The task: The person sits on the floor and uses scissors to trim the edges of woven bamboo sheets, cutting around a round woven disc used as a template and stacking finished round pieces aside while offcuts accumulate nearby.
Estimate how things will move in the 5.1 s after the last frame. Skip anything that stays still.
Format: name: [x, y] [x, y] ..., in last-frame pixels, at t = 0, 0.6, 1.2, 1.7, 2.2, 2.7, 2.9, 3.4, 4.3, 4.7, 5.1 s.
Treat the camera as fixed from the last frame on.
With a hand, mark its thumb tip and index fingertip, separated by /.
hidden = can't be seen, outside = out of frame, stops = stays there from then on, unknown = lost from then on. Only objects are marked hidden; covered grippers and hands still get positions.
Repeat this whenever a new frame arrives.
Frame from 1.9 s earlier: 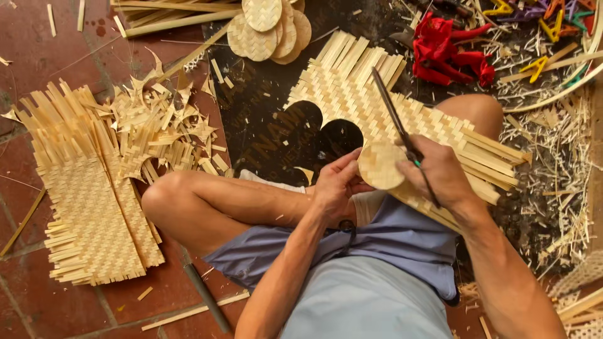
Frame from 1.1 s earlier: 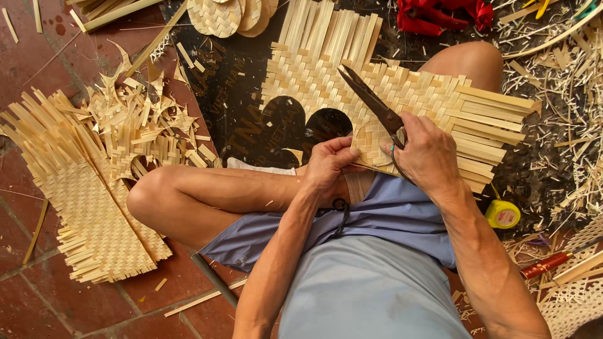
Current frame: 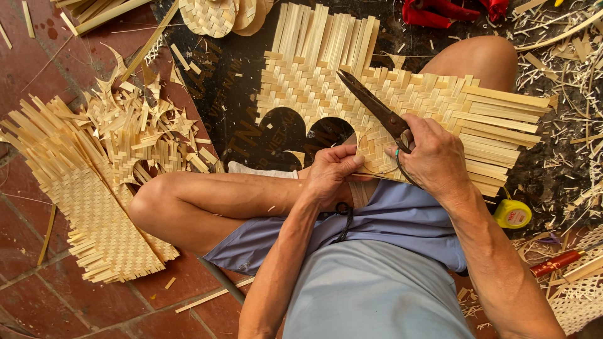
large dark metal scissors: [393, 123] [393, 129] [394, 132] [351, 157] [293, 159] [293, 142] [301, 134] [313, 139] [311, 144] [325, 149] [323, 149]
woven bamboo sheet with round cutouts: [379, 100] [384, 105] [382, 105] outside [187, 28] [203, 25] [201, 32] [210, 59] [203, 67] [202, 75] [197, 75]
round woven template disc: [380, 151] [380, 156] [379, 159] [214, 70] [245, 88] [254, 86] [256, 91] [258, 107] [259, 112] [263, 126] [263, 125]
left hand: [359, 157]/[368, 151] [379, 149]/[380, 148] [378, 154]/[376, 155] [204, 90]/[211, 86] [232, 104]/[247, 103] [241, 104]/[256, 107] [241, 106]/[254, 107] [243, 123]/[252, 117] [245, 126]/[255, 122] [248, 137]/[255, 123] [248, 135]/[257, 125]
right hand: [386, 151]/[402, 119] [389, 154]/[405, 122] [392, 152]/[406, 122] [333, 180]/[337, 142] [282, 178]/[283, 122] [280, 168]/[287, 116] [288, 163]/[293, 121] [294, 164]/[300, 132] [301, 171]/[302, 142] [315, 175]/[315, 159] [317, 179]/[316, 161]

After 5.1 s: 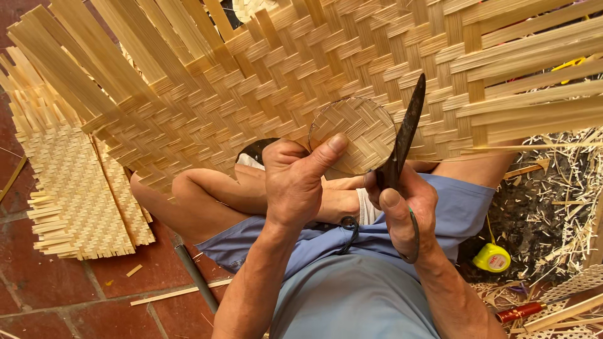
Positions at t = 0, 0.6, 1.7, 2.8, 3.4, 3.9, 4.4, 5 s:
large dark metal scissors: [393, 169] [389, 174] [389, 180] [393, 187] [392, 194] [382, 196] [379, 192] [426, 209]
woven bamboo sheet with round cutouts: [306, 75] [301, 76] [311, 83] [331, 84] [335, 84] [336, 86] [332, 83] [255, 47]
round woven template disc: [352, 136] [344, 144] [339, 154] [342, 175] [340, 190] [321, 199] [313, 196] [251, 140]
left hand: [338, 141]/[344, 133] [331, 149]/[336, 146] [326, 156]/[331, 151] [336, 170]/[332, 173] [335, 181]/[325, 184] [320, 192]/[290, 190] [315, 192]/[292, 192] [248, 136]/[250, 133]
right hand: [391, 195]/[373, 178] [393, 203]/[372, 184] [420, 213]/[369, 186] [409, 212]/[383, 207] [410, 223]/[388, 214] [395, 225]/[375, 204] [383, 220]/[368, 198] [420, 245]/[403, 217]

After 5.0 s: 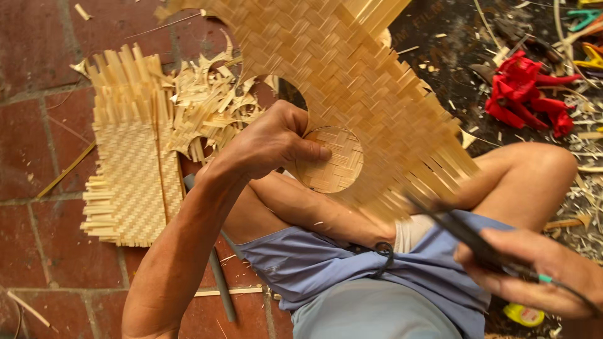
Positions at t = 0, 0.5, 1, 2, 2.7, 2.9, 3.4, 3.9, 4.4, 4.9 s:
large dark metal scissors: [476, 245] [444, 154] [471, 154] [387, 197] [394, 185] [392, 185] [393, 186] [393, 187] [394, 189] [400, 196]
woven bamboo sheet with round cutouts: [349, 85] [376, 53] [505, 27] [435, 48] [472, 76] [468, 77] [326, 130] [311, 128] [532, 100] [538, 149]
round woven template disc: [329, 159] [368, 168] [383, 141] [329, 145] [353, 156] [350, 157] [347, 161] [344, 165] [340, 170] [344, 179]
left hand: [327, 155]/[328, 153] [374, 158]/[372, 155] [394, 150]/[400, 140] [338, 147]/[334, 133] [364, 161]/[363, 145] [360, 162]/[361, 146] [353, 134]/[351, 136] [319, 140]/[331, 136] [350, 176]/[354, 155] [355, 187]/[361, 166]
right hand: [468, 278]/[451, 250] [398, 172]/[415, 149] [408, 160]/[435, 141] [387, 225]/[365, 197] [383, 212]/[377, 196] [387, 215]/[377, 195] [367, 178]/[359, 168] unknown

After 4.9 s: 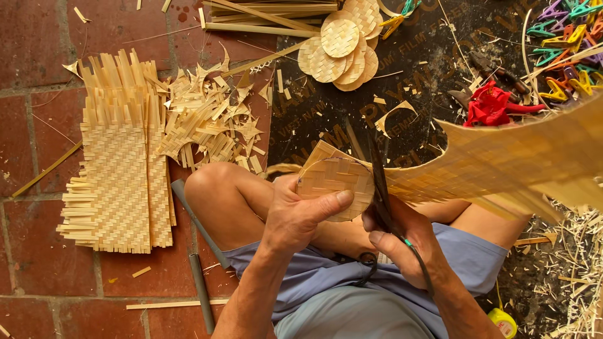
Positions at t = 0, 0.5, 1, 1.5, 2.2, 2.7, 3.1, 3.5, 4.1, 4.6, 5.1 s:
large dark metal scissors: [383, 209] [387, 217] [391, 223] [393, 225] [393, 229] [394, 232] [396, 222] [394, 232] [387, 248] [383, 258] [397, 256]
woven bamboo sheet with round cutouts: [495, 169] [486, 191] [441, 213] [395, 196] [395, 197] [388, 203] [385, 190] [381, 198] [388, 204] [362, 136] [362, 136]
round woven template disc: [335, 189] [338, 197] [346, 211] [350, 221] [349, 231] [346, 226] [352, 215] [346, 229] [341, 255] [341, 268] [338, 273]
left hand: [345, 197]/[351, 178] [346, 207]/[355, 188] [350, 222]/[360, 201] [352, 234]/[362, 211] [352, 246]/[363, 224] [345, 241]/[349, 226] [354, 224]/[362, 204] [348, 238]/[359, 216] [335, 264]/[358, 239] [329, 279]/[351, 255] [326, 283]/[343, 266]
right hand: [377, 236]/[370, 219] [381, 242]/[373, 228] [386, 251]/[377, 230] [393, 254]/[379, 226] [401, 256]/[384, 232] [398, 248]/[382, 233] [397, 249]/[386, 231] [399, 255]/[381, 223] [406, 269]/[380, 226] [417, 282]/[389, 236] [430, 275]/[405, 235]

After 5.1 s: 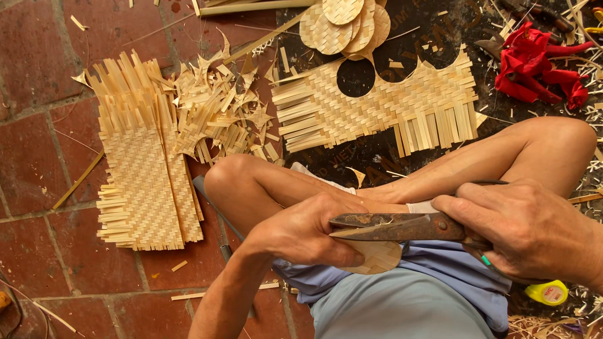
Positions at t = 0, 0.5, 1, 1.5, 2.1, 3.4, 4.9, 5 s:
large dark metal scissors: [433, 227] [422, 212] [432, 161] [516, 116] [526, 135] outside [510, 155] [506, 156]
woven bamboo sheet with round cutouts: [379, 105] [379, 105] [379, 105] [379, 105] [397, 108] [484, 181] [493, 216] [494, 217]
round woven template disc: [369, 250] [360, 225] [370, 180] [457, 129] [472, 142] [597, 205] [483, 178] [480, 177]
round woven bamboo disc: hidden hidden [374, 188] [339, 14] [328, 16] stops
left hand: [357, 262]/[374, 243] [354, 234]/[355, 221] [376, 182]/[379, 176] [334, 29]/[329, 36] [357, 107]/[332, 72] [443, 198]/[449, 193] [459, 193]/[460, 197] [456, 189]/[457, 197]
right hand: [473, 244]/[440, 203] [452, 219]/[422, 180] [415, 190]/[414, 155] [477, 136]/[484, 122] [491, 150]/[495, 136] outside [510, 177]/[521, 166] [508, 175]/[520, 164]

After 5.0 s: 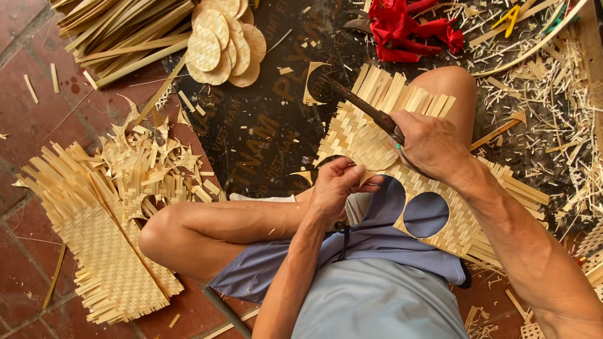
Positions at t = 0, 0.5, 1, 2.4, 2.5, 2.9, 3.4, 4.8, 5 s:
large dark metal scissors: [384, 121] [390, 121] [390, 121] [394, 121] [394, 120] [396, 120] [395, 123] [312, 177] [309, 195]
woven bamboo sheet with round cutouts: [419, 172] [423, 177] [424, 177] [430, 178] [429, 179] [429, 179] [430, 179] [332, 52] [307, 47]
round woven template disc: [374, 147] [377, 148] [378, 150] [379, 151] [379, 151] [380, 150] [380, 153] [252, 127] [232, 125]
left hand: [361, 165]/[367, 170] [364, 163]/[367, 171] [366, 166]/[368, 172] [374, 168]/[374, 167] [373, 168]/[373, 168] [370, 172]/[372, 168] [375, 157]/[379, 157] [246, 137]/[249, 119] [229, 135]/[229, 118]
right hand: [392, 138]/[398, 124] [392, 140]/[402, 126] [395, 138]/[401, 126] [393, 146]/[404, 125] [392, 145]/[404, 123] [390, 147]/[402, 123] [393, 145]/[403, 125] [306, 199]/[305, 173] [305, 224]/[306, 193]

